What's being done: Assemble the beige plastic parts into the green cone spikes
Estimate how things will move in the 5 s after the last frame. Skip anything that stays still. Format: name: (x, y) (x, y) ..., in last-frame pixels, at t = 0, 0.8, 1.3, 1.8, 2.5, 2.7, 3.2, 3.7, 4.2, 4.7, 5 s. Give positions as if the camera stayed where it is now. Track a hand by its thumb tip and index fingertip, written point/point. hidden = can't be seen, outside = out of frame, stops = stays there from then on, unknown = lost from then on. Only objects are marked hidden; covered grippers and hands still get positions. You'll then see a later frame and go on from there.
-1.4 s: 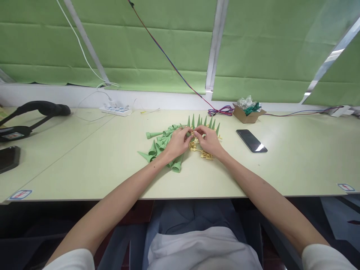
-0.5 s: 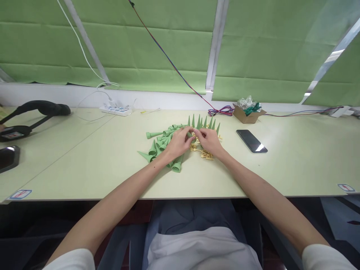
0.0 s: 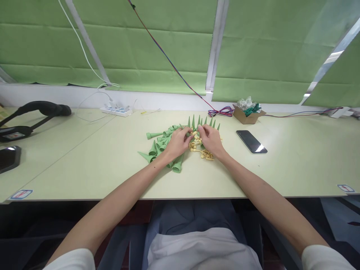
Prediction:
right hand: (198, 126)/(198, 134) (195, 130)/(204, 139) (195, 131)/(196, 136) (195, 132)/(198, 137) (195, 132)/(195, 136) (196, 132)/(196, 137) (196, 133)/(199, 141) (196, 133)/(199, 141) (195, 133)/(196, 138) (195, 134)/(196, 140) (195, 129)/(198, 142)

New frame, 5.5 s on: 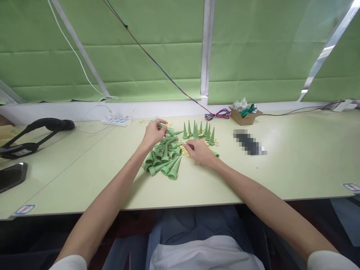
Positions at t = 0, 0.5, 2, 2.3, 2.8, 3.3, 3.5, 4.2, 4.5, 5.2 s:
green cone spike: (162, 126) (176, 125) (180, 130) stops
green cone spike: hidden hidden hidden hidden hidden (175, 128) (170, 123) (177, 134) (177, 137) (179, 141)
small beige plastic part: (168, 124) (180, 129) hidden hidden hidden hidden hidden hidden hidden hidden
left hand: (168, 128)/(170, 125) (180, 128)/(178, 122) (176, 137)/(176, 135) (177, 138)/(177, 135) (177, 138)/(176, 135) (175, 134)/(174, 129) (172, 127)/(170, 123) (183, 133)/(180, 133) (182, 133)/(180, 133) (185, 136)/(182, 140)
right hand: (184, 144)/(192, 152) (183, 147)/(192, 154) (182, 151)/(191, 156) (182, 152)/(192, 156) (182, 152)/(192, 156) (182, 153)/(192, 157) (183, 150)/(193, 155) (193, 141)/(192, 143) (193, 147)/(187, 149) (191, 148)/(191, 153)

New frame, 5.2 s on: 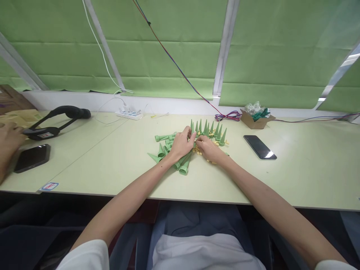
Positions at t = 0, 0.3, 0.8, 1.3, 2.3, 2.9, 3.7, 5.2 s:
green cone spike: (189, 137) (193, 141) (193, 143) (198, 149) (194, 146) stops
left hand: (196, 133)/(192, 137) (195, 133)/(192, 137) (196, 133)/(194, 138) (200, 146)/(197, 149) (199, 142)/(195, 144) (192, 136)/(195, 137) (192, 140)/(197, 139) (193, 139)/(195, 141)

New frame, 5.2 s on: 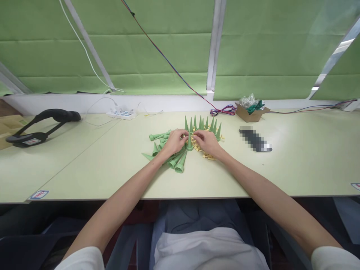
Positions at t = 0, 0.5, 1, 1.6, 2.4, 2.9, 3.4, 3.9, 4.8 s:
left hand: (188, 136)/(190, 138) (188, 134)/(189, 139) (196, 135)/(188, 143) (192, 131)/(185, 139) (191, 127)/(186, 136) (191, 127)/(186, 136) (192, 128)/(187, 136) (190, 127)/(184, 135) (192, 128)/(186, 136)

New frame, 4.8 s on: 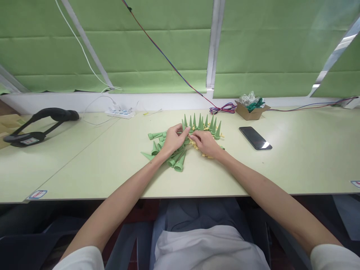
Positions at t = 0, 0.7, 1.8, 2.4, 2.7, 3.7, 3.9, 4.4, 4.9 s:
green cone spike: (186, 136) (187, 132) (192, 135) (193, 134) (193, 132) (191, 134) (192, 134) (190, 127) (191, 127)
small beige plastic part: (190, 137) (192, 134) (195, 131) stops
left hand: (192, 127)/(186, 135) (185, 121)/(183, 131) (195, 129)/(191, 129) (194, 133)/(191, 127) (194, 134)/(191, 126) (193, 126)/(192, 137) (195, 128)/(193, 136) (197, 133)/(190, 137) (195, 133)/(191, 129)
right hand: (190, 136)/(196, 143) (192, 130)/(197, 137) (196, 128)/(200, 136) (198, 126)/(203, 136) (198, 126)/(203, 136) (196, 128)/(198, 136) (196, 128)/(200, 136) (196, 127)/(203, 137) (198, 125)/(203, 136)

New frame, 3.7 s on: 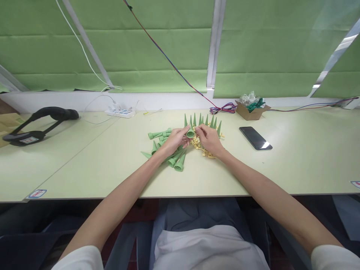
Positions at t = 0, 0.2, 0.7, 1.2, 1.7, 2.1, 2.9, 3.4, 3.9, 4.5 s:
green cone spike: (191, 133) (192, 134) (190, 126) (191, 126) (193, 128) (194, 131) (192, 129) (192, 128) (190, 130) (193, 126)
left hand: (193, 126)/(192, 136) (195, 128)/(193, 135) (197, 133)/(190, 137) (195, 133)/(191, 128) (194, 125)/(192, 138) (196, 128)/(192, 138) (195, 133)/(192, 131) (190, 125)/(188, 132) (190, 121)/(192, 136) (197, 132)/(193, 135)

